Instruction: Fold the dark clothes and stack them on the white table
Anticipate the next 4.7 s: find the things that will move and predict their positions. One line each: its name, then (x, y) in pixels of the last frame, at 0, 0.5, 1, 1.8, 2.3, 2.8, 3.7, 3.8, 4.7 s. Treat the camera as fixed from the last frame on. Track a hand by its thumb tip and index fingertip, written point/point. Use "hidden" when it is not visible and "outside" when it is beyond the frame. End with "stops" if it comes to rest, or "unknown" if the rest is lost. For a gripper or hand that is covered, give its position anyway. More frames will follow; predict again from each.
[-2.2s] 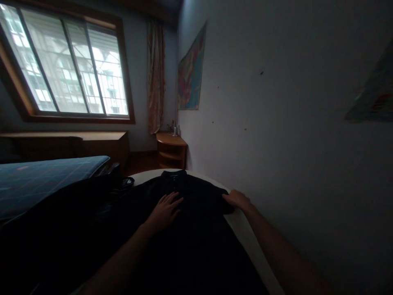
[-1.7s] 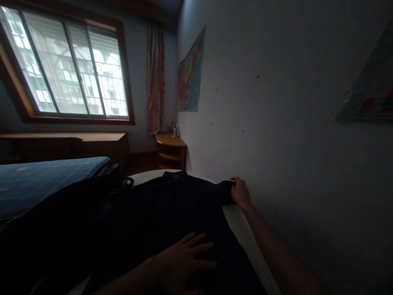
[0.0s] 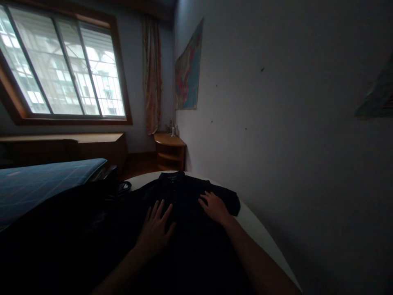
dark navy short-sleeved collared shirt: (172, 225) (176, 227) (178, 227) (177, 227) (178, 226) (177, 225) (175, 224) (175, 224) (175, 239)
left hand: (174, 223)/(172, 205) (178, 231)/(180, 215) (178, 231)/(180, 215) (178, 231)/(180, 215) (178, 231)/(180, 215) (178, 231)/(180, 215) (179, 230)/(180, 212) (179, 228)/(179, 211) (180, 218)/(180, 206)
right hand: (201, 198)/(202, 194) (228, 197)/(229, 197) (230, 195)/(230, 192) (208, 200)/(209, 191) (210, 186)/(210, 188) (199, 208)/(198, 205) (205, 183)/(206, 184) (205, 181)/(205, 179) (199, 229)/(200, 213)

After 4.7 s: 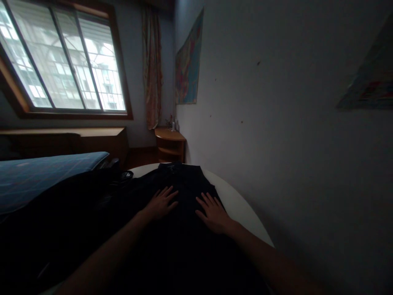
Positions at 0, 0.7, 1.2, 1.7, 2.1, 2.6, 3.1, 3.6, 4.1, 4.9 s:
dark navy short-sleeved collared shirt: (174, 220) (170, 220) (168, 219) (165, 222) (165, 223) (171, 213) (171, 213) (171, 213) (171, 213) (175, 205)
left hand: (178, 202)/(179, 192) (191, 281)/(194, 274) (192, 253)/(190, 254) (191, 284)/(197, 245) outside outside/(201, 250) outside/(207, 270) (192, 224)/(192, 207) (186, 218)/(189, 206) (185, 217)/(186, 203)
right hand: (195, 211)/(196, 198) (197, 206)/(196, 198) outside/(189, 269) (210, 266)/(199, 259) outside outside/(188, 291) (215, 278)/(204, 238) (204, 200)/(204, 190) (188, 184)/(195, 182) (200, 181)/(206, 177)

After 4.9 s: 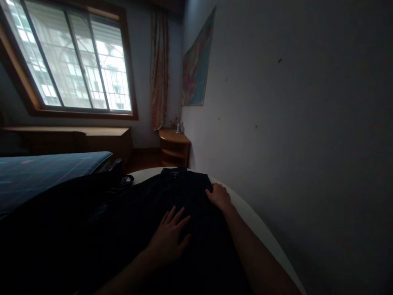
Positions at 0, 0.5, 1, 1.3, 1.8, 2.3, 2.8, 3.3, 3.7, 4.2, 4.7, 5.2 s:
dark navy short-sleeved collared shirt: (178, 221) (178, 224) (176, 226) (174, 227) (170, 230) (169, 229) (169, 221) (170, 218) (170, 218) (169, 222) (165, 231) (164, 235)
right hand: (206, 191)/(212, 186) (214, 195)/(217, 192) (209, 199)/(202, 189) (203, 210)/(198, 194) (194, 208)/(195, 205) (186, 218)/(183, 212) (198, 183)/(199, 182) (193, 176)/(195, 175) (190, 176)/(189, 175) (187, 177)/(190, 176) (191, 208)/(186, 204) (194, 218)/(188, 214)

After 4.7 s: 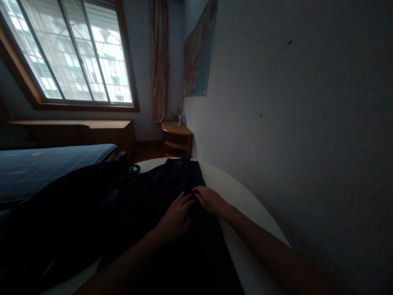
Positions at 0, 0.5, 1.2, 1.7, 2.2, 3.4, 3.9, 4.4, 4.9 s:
dark navy short-sleeved collared shirt: (172, 214) (171, 217) (171, 216) (172, 215) (172, 214) (193, 220) (196, 213) (202, 214) (201, 210)
left hand: (186, 217)/(195, 202) (203, 273)/(213, 249) outside unknown
right hand: (195, 194)/(191, 191) (198, 203)/(193, 199) (198, 211)/(193, 205) (193, 225)/(187, 204) (190, 209)/(186, 196) (210, 196)/(207, 190) (202, 183)/(207, 175) (208, 180)/(214, 173) (167, 184)/(171, 177)

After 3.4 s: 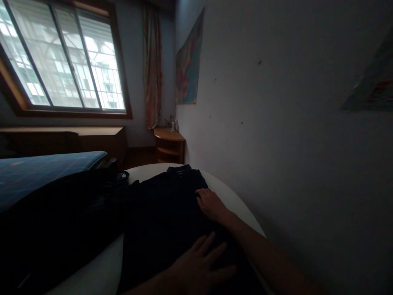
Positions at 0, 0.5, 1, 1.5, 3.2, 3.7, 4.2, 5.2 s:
dark navy short-sleeved collared shirt: (180, 223) (184, 217) (189, 217) (189, 214) stops
left hand: outside/(238, 270) (209, 278)/(212, 235) (175, 206)/(174, 192) (144, 189)/(144, 185) (156, 195)/(164, 183) (152, 201)/(155, 195) (153, 200)/(153, 197) (159, 196)/(160, 193)
right hand: (197, 199)/(195, 193) (191, 187)/(196, 180) (197, 184)/(203, 178) (157, 189)/(160, 183) (163, 185)/(164, 183) (171, 182)/(167, 181) (173, 178)/(170, 177) (170, 185)/(169, 177)

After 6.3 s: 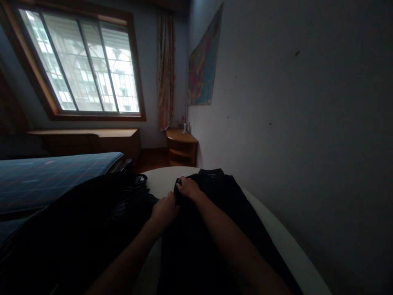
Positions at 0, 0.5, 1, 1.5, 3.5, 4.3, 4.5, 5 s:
dark navy short-sleeved collared shirt: (208, 225) (210, 224) (215, 225) (221, 229) (227, 227) (226, 224) (226, 225) (225, 227)
left hand: (177, 207)/(174, 201) (179, 212)/(177, 206) (191, 211)/(193, 201) (205, 223)/(208, 214) (222, 232)/(221, 227) (223, 231)/(226, 229) (226, 236)/(231, 231) (227, 246)/(226, 222)
right hand: (177, 184)/(179, 183) (175, 189)/(175, 184) (185, 186)/(186, 178) (205, 189)/(203, 180) unknown

